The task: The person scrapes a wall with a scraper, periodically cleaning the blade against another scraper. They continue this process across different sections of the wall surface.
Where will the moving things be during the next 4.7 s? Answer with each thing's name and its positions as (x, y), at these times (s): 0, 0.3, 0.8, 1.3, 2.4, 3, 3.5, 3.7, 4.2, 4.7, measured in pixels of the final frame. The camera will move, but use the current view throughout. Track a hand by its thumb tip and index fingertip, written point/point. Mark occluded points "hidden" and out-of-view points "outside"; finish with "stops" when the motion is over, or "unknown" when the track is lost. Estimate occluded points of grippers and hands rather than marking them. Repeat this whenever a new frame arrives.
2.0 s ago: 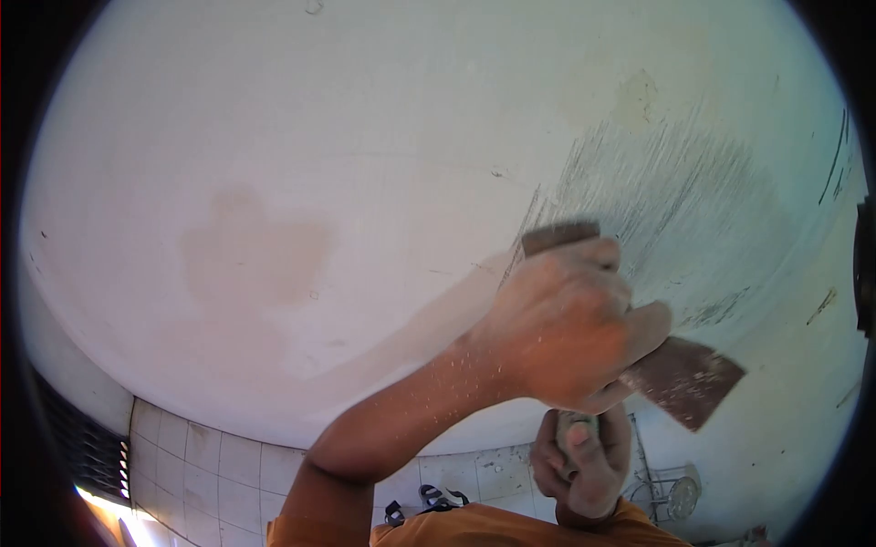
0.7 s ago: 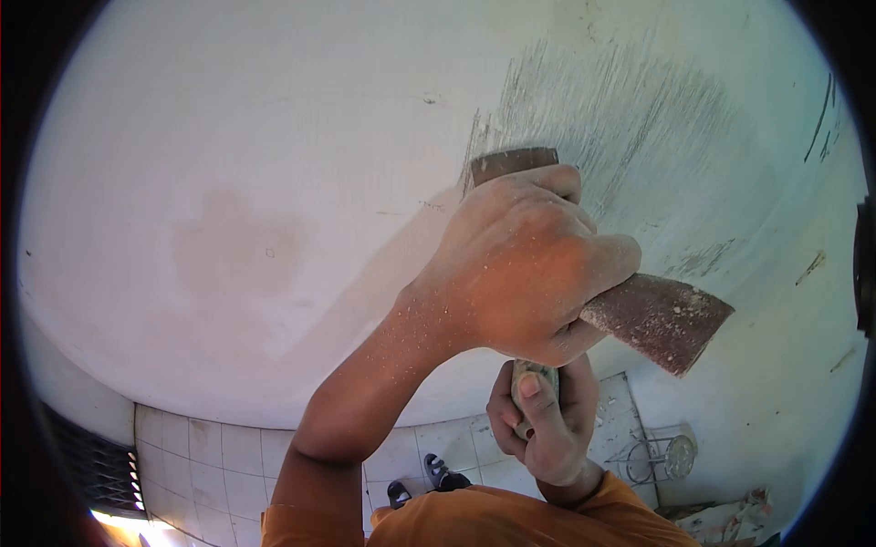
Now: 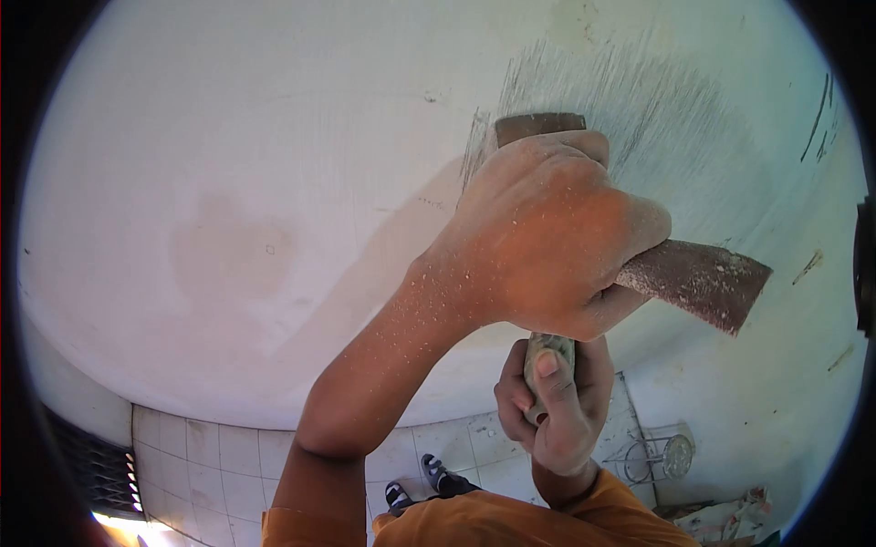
rusty metal scraper with greenish handle: (539, 127) (539, 117) (544, 90) (549, 107) (545, 85) (558, 42) (550, 64) (550, 45) (572, 31) (437, 497)
folded reddish-brown sandpaper: (691, 280) (706, 270) (728, 235) (718, 238) (719, 220) (742, 178) (725, 200) (728, 177) (722, 136) (444, 531)
left hand: (610, 278)/(590, 250) (618, 268)/(598, 243) (635, 242)/(604, 221) (645, 237)/(608, 222) (642, 215)/(618, 204) (655, 181)/(633, 170) (656, 178)/(648, 166) (664, 186)/(636, 174) (691, 169)/(692, 142) (448, 501)/(437, 500)
right hand: (548, 355)/(526, 334) (555, 352)/(534, 330) (585, 322)/(550, 283) (594, 321)/(563, 275) (591, 308)/(560, 257) (612, 286)/(569, 224) (600, 298)/(558, 238) (606, 287)/(560, 237) (642, 286)/(597, 205) (444, 516)/(449, 522)

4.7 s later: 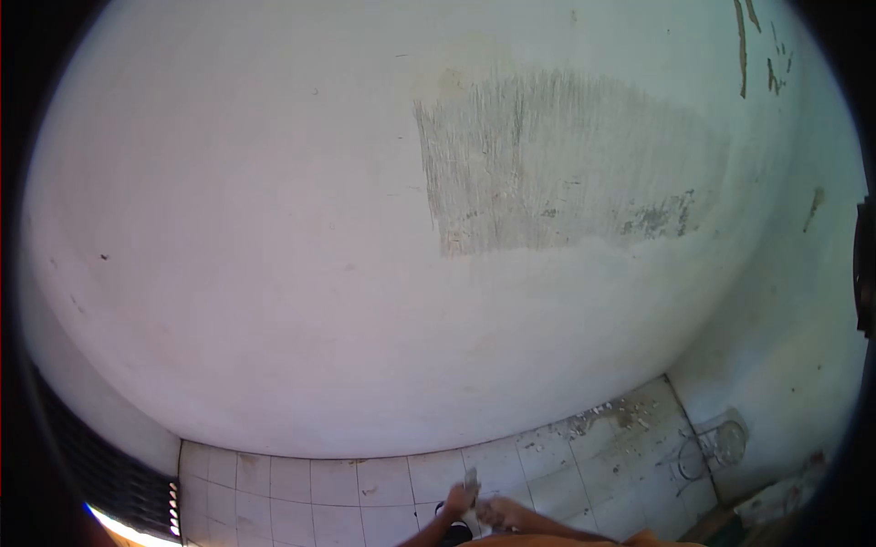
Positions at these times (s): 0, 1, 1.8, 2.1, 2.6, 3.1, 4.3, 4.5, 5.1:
rusty metal scraper with greenish handle: (471, 487) (419, 399) (455, 269) (459, 267) (458, 275) (465, 271) (459, 266) (463, 269) (461, 262)
folded reddish-brown sandpaper: (478, 522) (454, 439) (505, 323) (508, 321) (505, 317) (511, 315) (509, 310) (509, 313) (509, 302)
left hand: (481, 491)/(472, 492) (448, 437)/(449, 429) (478, 324)/(482, 303) (483, 320)/(484, 298) (487, 310)/(486, 295) (484, 310)/(487, 296) (485, 309)/(488, 292) (485, 309)/(489, 291) (492, 296)/(492, 277)
right hand: (478, 506)/(482, 510) (445, 451)/(442, 456) (471, 337)/(466, 352) (471, 340)/(470, 357) (475, 349)/(470, 364) (487, 351)/(484, 368) (479, 335)/(470, 348) (490, 353)/(481, 366) (487, 343)/(482, 363)

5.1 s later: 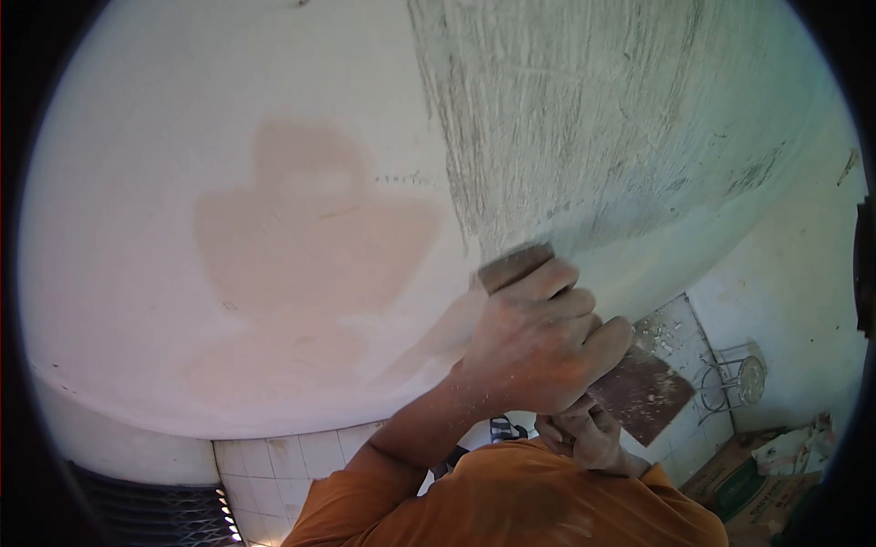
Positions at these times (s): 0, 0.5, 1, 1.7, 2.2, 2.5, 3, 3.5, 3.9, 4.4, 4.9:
rusty metal scraper with greenish handle: (516, 267) (522, 260) (534, 227) (525, 266) (519, 273) (528, 267) (531, 258) (527, 252) (535, 214) (510, 296) (516, 327)
folded reddish-brown sandpaper: (642, 392) (651, 404) (675, 400) (637, 401) (627, 398) (648, 402) (657, 406) (658, 400) (685, 395) (613, 382) (594, 409)
left hand: (602, 367)/(604, 331) (607, 370)/(601, 341) (611, 380)/(613, 330) (604, 357)/(596, 338) (595, 361)/(591, 339) (594, 373)/(599, 347) (606, 359)/(592, 345) (617, 349)/(602, 334) (629, 340)/(615, 322) (568, 372)/(575, 348) (556, 407)/(574, 377)
right hand: (573, 407)/(561, 426) (579, 408)/(572, 433) (594, 393)/(581, 412) (573, 397)/(567, 421) (576, 406)/(565, 424) (577, 407)/(561, 419) (573, 408)/(555, 415) (579, 406)/(559, 411) (578, 397)/(569, 412) (555, 398)/(543, 406) (556, 422)/(531, 426)

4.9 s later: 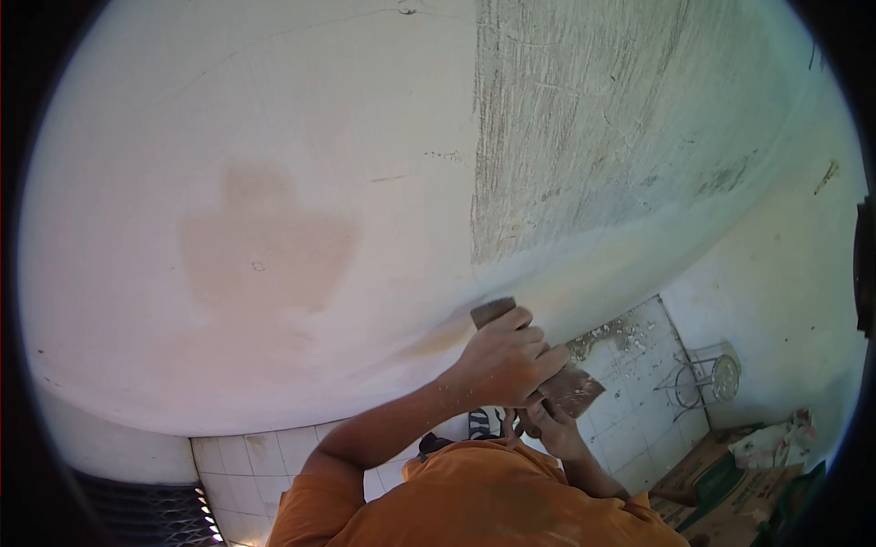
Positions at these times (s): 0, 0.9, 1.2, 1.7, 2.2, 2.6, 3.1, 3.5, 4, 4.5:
rusty metal scraper with greenish handle: (494, 312) (491, 277) (498, 269) (497, 271) (516, 342) (509, 369) (459, 389) (440, 394) (442, 392) (430, 383)
folded reddish-brown sandpaper: (569, 388) (595, 358) (609, 360) (604, 347) (456, 357) (418, 360) (377, 395) (370, 391) (377, 403) (349, 413)
left hand: (533, 387)/(549, 358) (555, 343)/(556, 323) (565, 346)/(566, 321) (544, 353)/(556, 323) (478, 369)/(459, 366) (409, 355)/(411, 326) (376, 410)/(370, 359) (362, 404)/(375, 380) (364, 403)/(384, 391) (353, 428)/(348, 395)
right hand: (534, 400)/(509, 407) (529, 377)/(515, 391) (541, 379)/(526, 394) (541, 364)/(525, 397) (538, 383)/(518, 365) (533, 412)/(512, 389) (497, 419)/(476, 395) (467, 412)/(461, 395) (468, 412)/(466, 397) (452, 412)/(442, 399)

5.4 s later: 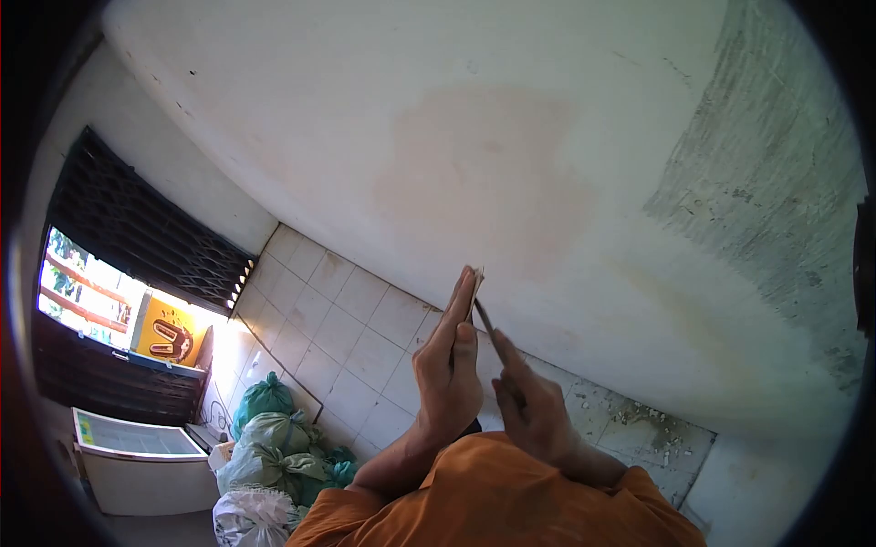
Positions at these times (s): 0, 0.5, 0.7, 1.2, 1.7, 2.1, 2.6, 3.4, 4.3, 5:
rusty metal scraper with greenish handle: (491, 332) (442, 375) (398, 382) (476, 341) (382, 360) (344, 378) (347, 361) (345, 323) (364, 309) (383, 327)
folded reddish-brown sandpaper: (472, 298) (428, 320) (380, 334) (319, 346) (365, 355) (330, 330) (321, 326) (319, 301) (344, 284) (356, 305)
left hand: (460, 321)/(463, 283) (407, 337)/(422, 295) (351, 350)/(374, 309) (297, 354)/(317, 323) (337, 367)/(364, 332) (309, 344)/(334, 310) (299, 343)/(322, 307) (287, 319)/(319, 290) (315, 288)/(341, 258) (331, 313)/(353, 281)
right hand: (501, 388)/(502, 331) (461, 433)/(455, 385) (417, 436)/(407, 389) (456, 368)/(467, 344) (385, 403)/(394, 353) (361, 430)/(358, 378) (359, 393)/(357, 346) (357, 385)/(346, 329) (379, 360)/(373, 306) (396, 367)/(390, 320)

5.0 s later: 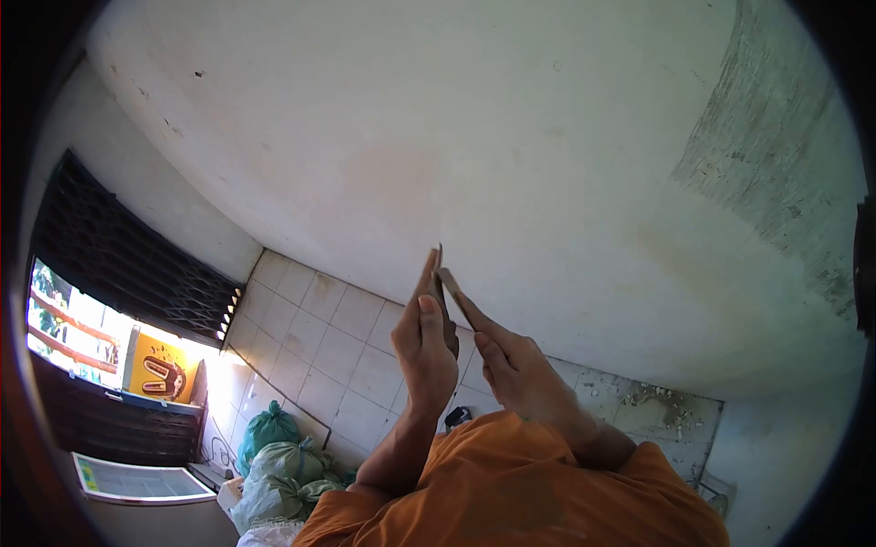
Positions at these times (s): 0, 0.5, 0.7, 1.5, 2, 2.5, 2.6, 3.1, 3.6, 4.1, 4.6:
rusty metal scraper with greenish handle: (463, 304) (448, 325) (470, 313) (485, 324) (463, 337) (495, 327) (552, 298) (622, 357) (692, 250) (681, 199) (678, 203)
folded reddish-brown sandpaper: (438, 283) (425, 292) (434, 304) (471, 311) (452, 301) (493, 302) (543, 333) (634, 307) (744, 351) (739, 289) (744, 284)
left hand: (417, 292)/(427, 262) (412, 309)/(417, 279) (425, 321)/(436, 293) (457, 322)/(463, 290) (434, 310)/(448, 285) (486, 310)/(496, 292) (530, 331)/(540, 318) (646, 332)/(623, 271) (722, 321)/(750, 309) (703, 282)/(741, 251) (704, 285)/(732, 253)
right hand: (482, 338)/(466, 297) (478, 369)/(460, 332) (490, 340)/(480, 305) (494, 355)/(495, 315) (487, 379)/(482, 342) (514, 369)/(515, 333) (552, 339)/(558, 313) (621, 373)/(612, 368) (677, 350)/(664, 357) (668, 291)/(647, 298) (663, 294)/(645, 318)

